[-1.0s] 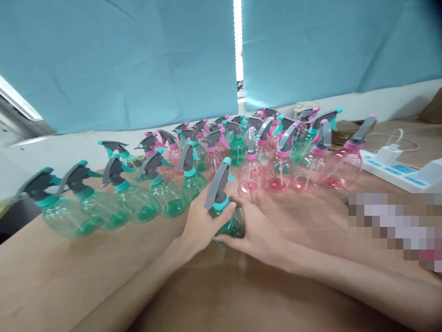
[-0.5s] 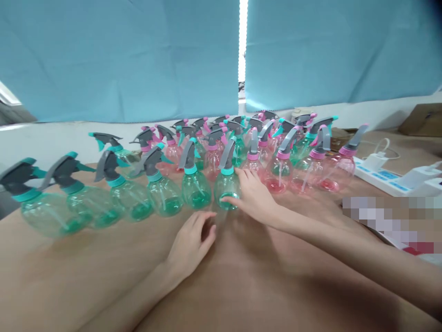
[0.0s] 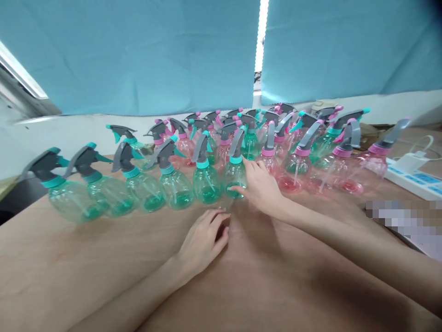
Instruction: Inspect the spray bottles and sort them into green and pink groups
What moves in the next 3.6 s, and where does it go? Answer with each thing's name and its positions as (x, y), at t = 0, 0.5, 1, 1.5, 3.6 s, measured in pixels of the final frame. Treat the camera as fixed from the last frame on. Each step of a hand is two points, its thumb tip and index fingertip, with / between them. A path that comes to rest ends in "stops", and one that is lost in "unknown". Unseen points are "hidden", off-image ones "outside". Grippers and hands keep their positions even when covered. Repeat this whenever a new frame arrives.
pink spray bottle: (268, 161) (268, 161) (267, 165) (275, 182) (225, 214)
left hand: (225, 228)/(231, 219) (228, 228)/(232, 220) (226, 225)/(232, 221) (227, 220)/(229, 218) (228, 195)/(230, 197)
right hand: (232, 188)/(237, 158) (274, 171)/(276, 159) (260, 162)/(266, 157) (268, 180)/(274, 174) (265, 244)/(254, 214)

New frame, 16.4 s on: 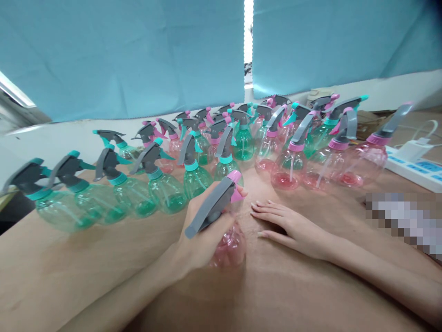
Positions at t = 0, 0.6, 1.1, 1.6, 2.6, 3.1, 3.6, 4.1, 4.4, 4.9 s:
pink spray bottle: (226, 232) (226, 233) (225, 233) (225, 234) (260, 209) (276, 191) (261, 171) (257, 165) stops
left hand: (229, 215)/(244, 193) (230, 210)/(237, 209) (231, 212)/(243, 195) (236, 208)/(240, 196) (267, 182)/(270, 173) (291, 165)/(283, 144) (260, 225)/(267, 202) (264, 230)/(268, 216) (267, 231)/(267, 214) (268, 230)/(268, 214)

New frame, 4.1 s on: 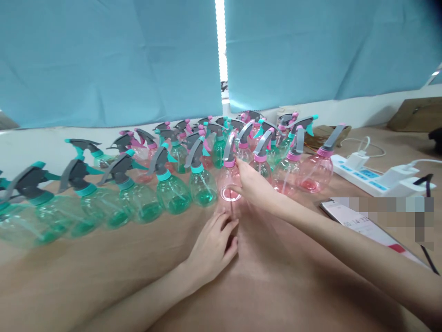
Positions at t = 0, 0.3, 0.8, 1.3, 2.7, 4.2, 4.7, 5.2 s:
pink spray bottle: (260, 167) (260, 167) (260, 167) (258, 170) (199, 251) hidden (184, 245) (184, 244)
left hand: (233, 237)/(238, 223) (236, 239)/(238, 222) (237, 237)/(239, 222) (236, 237)/(239, 221) (210, 225)/(209, 221) unknown
right hand: (227, 184)/(230, 156) (238, 185)/(237, 158) (261, 172)/(268, 156) (253, 172)/(262, 163) (187, 291)/(203, 238) (227, 257)/(219, 224) stops

